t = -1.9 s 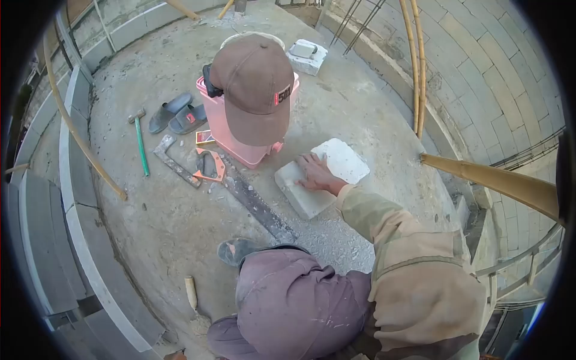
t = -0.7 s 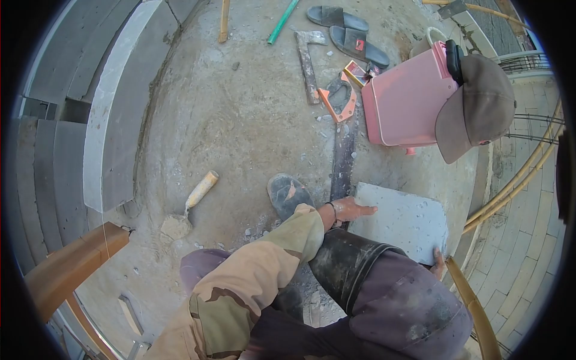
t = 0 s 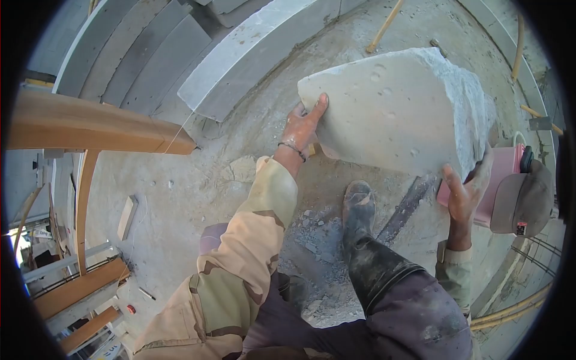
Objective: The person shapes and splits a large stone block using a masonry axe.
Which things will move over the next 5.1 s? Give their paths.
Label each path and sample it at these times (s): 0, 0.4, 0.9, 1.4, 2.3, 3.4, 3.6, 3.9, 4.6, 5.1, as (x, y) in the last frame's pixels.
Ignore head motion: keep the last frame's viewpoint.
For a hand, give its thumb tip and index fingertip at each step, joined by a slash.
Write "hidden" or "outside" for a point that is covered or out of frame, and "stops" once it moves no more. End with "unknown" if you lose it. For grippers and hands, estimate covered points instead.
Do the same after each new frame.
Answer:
large white stone block: (396, 112) (336, 94) (335, 101) (335, 100) (275, 141) (244, 192) stops
wooden-handled trowel: (250, 167) (250, 167) (265, 197) (250, 189) hidden (216, 235) (219, 246) (220, 258) (187, 302) (213, 282)
left hand: (327, 101)/(321, 104) (296, 104)/(282, 107) (308, 188)/(288, 176) (302, 109)/(281, 117) (251, 181)/(237, 186) outside (216, 353)/(220, 356) (218, 355)/(223, 353) (226, 356)/(223, 352) (225, 357)/(223, 354)
right hand: (447, 165)/(475, 135) (394, 94)/(389, 93) (391, 104)/(386, 105) (386, 106)/(381, 107) (309, 114)/(317, 99) (240, 254)/(234, 245) (225, 250)/(214, 249) (237, 271)/(228, 264) (203, 308)/(191, 302) (224, 280)/(212, 277)

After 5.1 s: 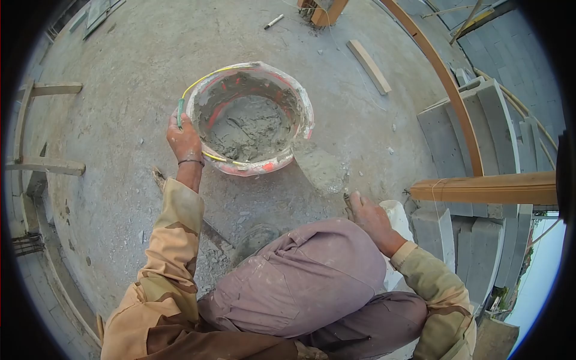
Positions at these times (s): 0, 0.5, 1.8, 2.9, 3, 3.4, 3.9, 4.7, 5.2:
large white stone block: (396, 229) (396, 229) (396, 229) (396, 229) (396, 229) (396, 229) (396, 229) (396, 229) (388, 247)
wooden-handled trowel: (336, 184) (315, 153) (328, 108) (272, 169) (259, 49) stops
red mortar bucket: (249, 119) (250, 120) (247, 120) (244, 116) (243, 116) (219, 113) (211, 105) stops
left hand: (181, 113)/(183, 107) (183, 113)/(185, 107) (186, 114)/(186, 106) (194, 79)/(198, 74) (193, 80)/(196, 76) (168, 121)/(167, 116) (175, 171)/(176, 169) (390, 211)/(368, 198) (384, 232)/(374, 219)
right hand: (350, 214)/(354, 199) (331, 160)/(327, 175) (346, 89)/(347, 88) (295, 214)/(294, 180) (333, 223)/(325, 181) (382, 245)/(381, 228) (364, 279)/(357, 271) (404, 290)/(403, 290) (401, 277)/(401, 276)

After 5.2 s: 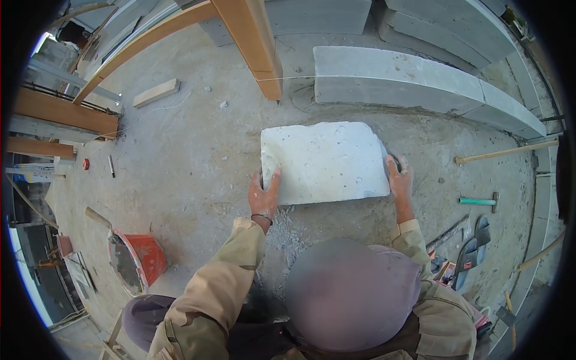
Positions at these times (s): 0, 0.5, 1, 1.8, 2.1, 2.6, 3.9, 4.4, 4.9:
large white stone block: (324, 163) (334, 156) (348, 145) (350, 136) (353, 133) (345, 162) (346, 164) (340, 159) (340, 150)
metal masonry axe: (449, 232) (449, 232) (449, 232) (449, 232) (449, 232) (449, 232) (461, 233) (418, 186) (415, 183)
left hand: (281, 173)/(269, 172) (281, 163)/(277, 158) (292, 134)/(291, 135) (274, 121)/(279, 129) (275, 116)/(286, 127) (279, 138)/(281, 146) (298, 149)/(293, 146) (294, 167)/(283, 157) (298, 163)/(283, 154)
right hand: (389, 158)/(392, 153) (398, 153)/(396, 156) (417, 127)/(406, 131) (428, 107)/(422, 106) (429, 104)/(423, 103) (407, 163)/(407, 159) (456, 228)/(453, 231) (411, 192)/(412, 187) (419, 176)/(408, 169)

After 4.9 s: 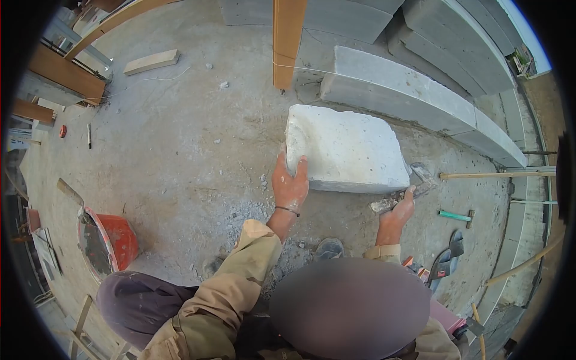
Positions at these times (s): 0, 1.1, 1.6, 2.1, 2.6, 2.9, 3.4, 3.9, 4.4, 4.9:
large white stone block: (347, 149) (339, 130) (330, 152) (275, 132) (254, 160) (262, 152) (266, 151) (261, 151) (260, 150) (263, 154)
metal masonry axe: (409, 191) (411, 164) (411, 181) (366, 206) (380, 194) (445, 161) (423, 154) (374, 172) (381, 173) (435, 169)
left hand: (305, 156)/(288, 144) (315, 118)/(270, 120) (304, 148)/(289, 174) (295, 138)/(211, 94) (277, 171)/(277, 113) (280, 168)/(279, 116) (282, 168)/(278, 116) (280, 169)/(278, 117) (278, 166)/(276, 115) (282, 170)/(279, 117)
right hand: (413, 184)/(402, 177) (416, 156)/(410, 157) (419, 172)/(410, 166) (345, 213)/(340, 213) (348, 213)/(351, 210) (375, 198)/(381, 188) (362, 188)/(361, 191) (340, 197)/(343, 195) (340, 202)/(342, 198) (378, 202)/(372, 200)

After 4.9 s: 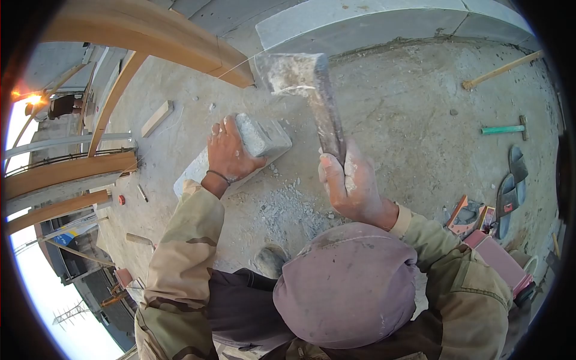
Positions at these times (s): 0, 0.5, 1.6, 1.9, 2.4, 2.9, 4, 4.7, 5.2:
metal masonry axe: (318, 102) (333, 87) (328, 118) (320, 109) (300, 130) (304, 104) (304, 138) (298, 125) (308, 152)
right hand: (322, 161)/(327, 159) (323, 137)/(328, 141) (323, 160)/(326, 164) (316, 149)/(320, 157) (305, 164)/(308, 164) (310, 147)/(315, 155) (307, 156)/(318, 157) (305, 159)/(313, 163) (316, 175)/(325, 181)

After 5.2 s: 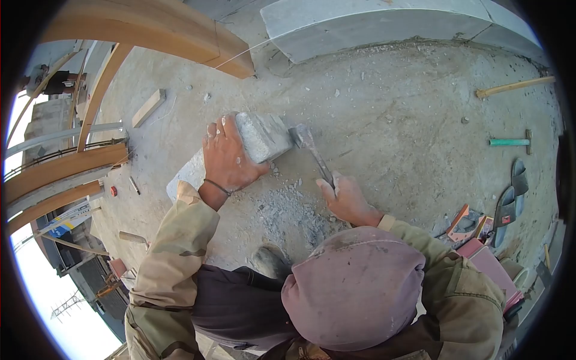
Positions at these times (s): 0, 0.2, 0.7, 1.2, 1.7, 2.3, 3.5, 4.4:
large white stone block: (234, 154) (226, 155) (217, 165) (227, 161) (223, 192) (222, 190) (212, 214) (316, 103)
metal masonry axe: (314, 155) (352, 139) (318, 159) (330, 159) (250, 116) (273, 148) (341, 166) (341, 166)
left hand: (261, 163)/(233, 118) (260, 164)/(232, 121) (262, 166)/(230, 119) (235, 190)/(197, 148) (227, 173)/(184, 181) (220, 170)/(183, 176) (164, 176)/(167, 181) (260, 135)/(262, 116)
right hand: (322, 181)/(330, 186) (343, 183)/(340, 191) (326, 179)/(332, 185) (333, 181)/(337, 189) (258, 173)/(263, 167) (273, 155)/(276, 167) (248, 215)/(250, 221) (394, 78)/(390, 82)

